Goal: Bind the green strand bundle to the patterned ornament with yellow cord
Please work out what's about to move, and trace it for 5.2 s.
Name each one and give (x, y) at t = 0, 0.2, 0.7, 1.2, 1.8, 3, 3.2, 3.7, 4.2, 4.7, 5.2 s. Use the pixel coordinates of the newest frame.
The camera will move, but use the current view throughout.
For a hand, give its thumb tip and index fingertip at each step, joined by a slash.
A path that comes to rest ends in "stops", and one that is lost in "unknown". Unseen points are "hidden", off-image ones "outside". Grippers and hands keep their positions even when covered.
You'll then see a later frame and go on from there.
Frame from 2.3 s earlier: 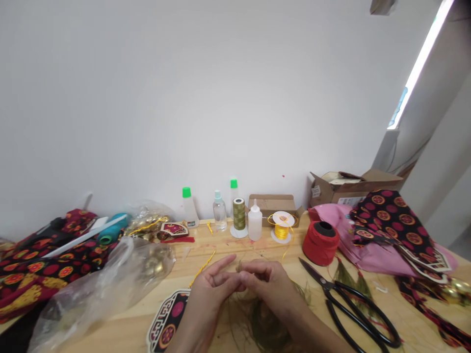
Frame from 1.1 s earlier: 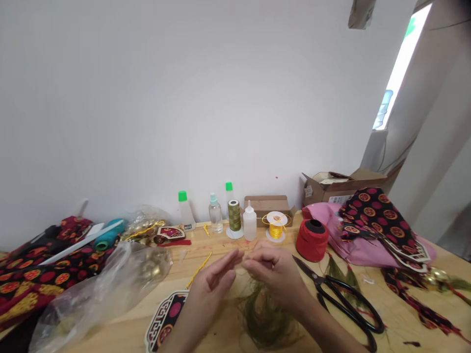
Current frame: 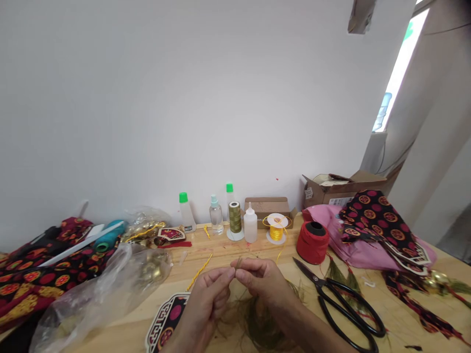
small green strand bundle: (235, 274) (236, 274) (239, 278) (198, 268) (215, 273) (222, 274) stops
left hand: (231, 271)/(229, 287) (236, 272)/(235, 287) (241, 276)/(243, 283) (191, 254)/(191, 253) (213, 263)/(215, 254) (221, 267)/(222, 260) (225, 266)/(226, 260) (224, 265)/(224, 260) (229, 268)/(230, 263) (230, 269)/(228, 263) (228, 267)/(226, 262)
right hand: (237, 273)/(231, 272) (238, 269)/(235, 277) (240, 268)/(240, 277) (269, 239)/(266, 247) (258, 259)/(257, 261) (248, 255)/(250, 257) (242, 261)/(247, 259) (241, 266)/(243, 262) (238, 272)/(239, 268) (235, 277)/(236, 270) (235, 277)/(237, 269)

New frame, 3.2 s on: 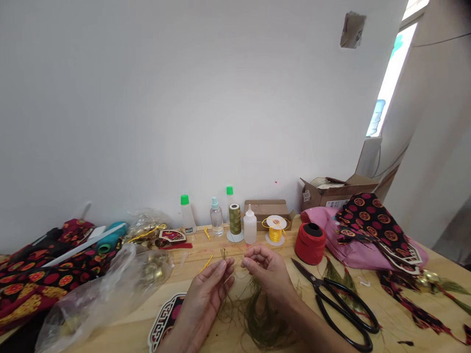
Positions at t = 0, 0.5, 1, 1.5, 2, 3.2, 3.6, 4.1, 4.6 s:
right hand: (243, 260)/(248, 259) (242, 265)/(244, 262) (239, 271)/(240, 267) (235, 276)/(237, 270) (236, 276)/(238, 268) (235, 278)/(236, 267) (234, 279)/(236, 268) stops

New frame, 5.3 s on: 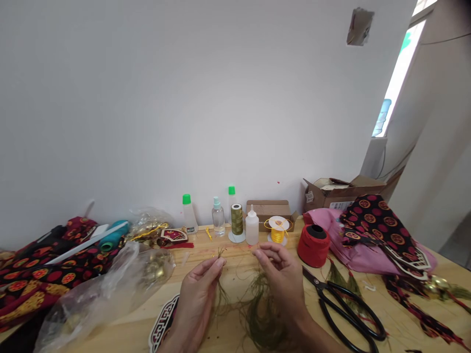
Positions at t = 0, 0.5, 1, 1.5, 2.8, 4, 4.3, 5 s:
small green strand bundle: (220, 273) (228, 273) (230, 274) (231, 274) (226, 275) (234, 273) (235, 274) (225, 275)
left hand: (223, 262)/(220, 259) (232, 268)/(230, 263) (232, 269)/(232, 265) (233, 269)/(232, 264) (229, 265)/(228, 263) (234, 271)/(241, 269) (234, 272)/(242, 270) (228, 267)/(229, 266)
right hand: (258, 250)/(260, 248) (238, 274)/(239, 264) (235, 279)/(236, 266) (233, 277)/(236, 265) (232, 275)/(232, 293) (236, 274)/(231, 286) (237, 275)/(231, 288) (231, 301)/(231, 316)

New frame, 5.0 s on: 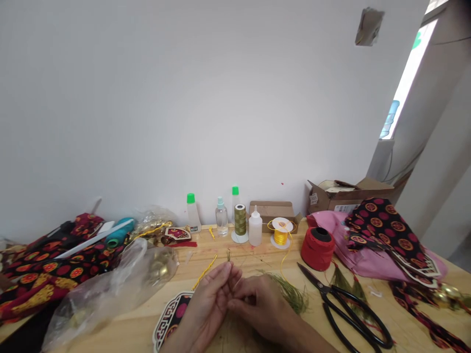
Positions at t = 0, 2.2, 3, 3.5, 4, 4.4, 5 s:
small green strand bundle: (229, 275) (266, 288) (247, 289) (214, 272) (219, 283) (224, 286) (224, 283)
loose pile of green threads: (282, 306) (282, 306) (282, 306) (282, 306) (282, 306) (282, 306) (255, 310)
left hand: (232, 267)/(232, 266) (249, 287)/(263, 282) (251, 286)/(254, 305) (215, 262)/(215, 259) (222, 267)/(225, 265) (228, 269)/(231, 269) (226, 266)/(230, 267)
right hand: (234, 301)/(235, 316) (271, 276)/(266, 281) (243, 282)/(242, 286) (269, 243)/(267, 251) (296, 304)/(293, 307) (315, 306)/(316, 313) (262, 326)/(258, 324)

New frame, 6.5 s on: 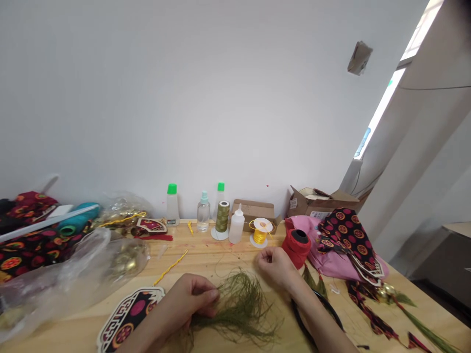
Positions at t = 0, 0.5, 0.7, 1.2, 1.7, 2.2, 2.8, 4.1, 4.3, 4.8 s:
small green strand bundle: (214, 294) (216, 307) (218, 309) (209, 267) (210, 266) (206, 263) (206, 263) (218, 272) (219, 273) (216, 269)
left hand: (224, 293)/(221, 301) (226, 302)/(222, 316) (225, 303)/(222, 316) (216, 267)/(217, 273) (216, 267)/(219, 272) (211, 261)/(213, 264) (210, 260)/(213, 264) (220, 274)/(225, 277) (222, 276)/(227, 280) (220, 269)/(220, 282)
right hand: (262, 262)/(258, 268) (237, 271)/(236, 272) (224, 277)/(224, 276) (237, 258)/(235, 262) (224, 273)/(223, 278) (224, 278)/(223, 281) (238, 252)/(236, 261) (225, 266)/(223, 272) (225, 270)/(224, 279) (220, 274)/(217, 275)

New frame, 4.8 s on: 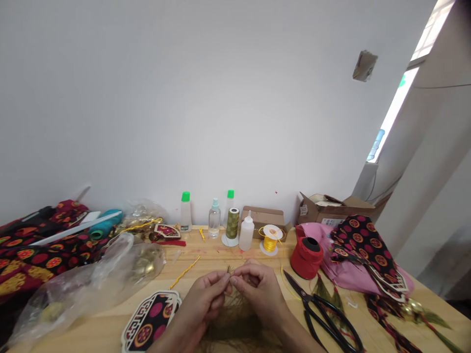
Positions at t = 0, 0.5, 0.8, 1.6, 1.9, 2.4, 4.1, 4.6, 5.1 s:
small green strand bundle: (228, 275) (222, 271) (229, 274) (233, 278) (233, 280) (233, 288) (224, 271) hidden hidden
left hand: (233, 275)/(232, 287) (228, 272)/(231, 277) (233, 276)/(237, 279) (233, 278)/(230, 296) (234, 281)/(230, 299) (237, 284)/(231, 302) (230, 276)/(230, 275) unknown
right hand: (232, 279)/(230, 280) (232, 287)/(231, 289) (233, 279)/(231, 279) (235, 278)/(237, 283) (235, 277)/(238, 282) (234, 283)/(231, 285) (265, 275)/(262, 277) (266, 273)/(262, 275) (250, 292)/(247, 286)

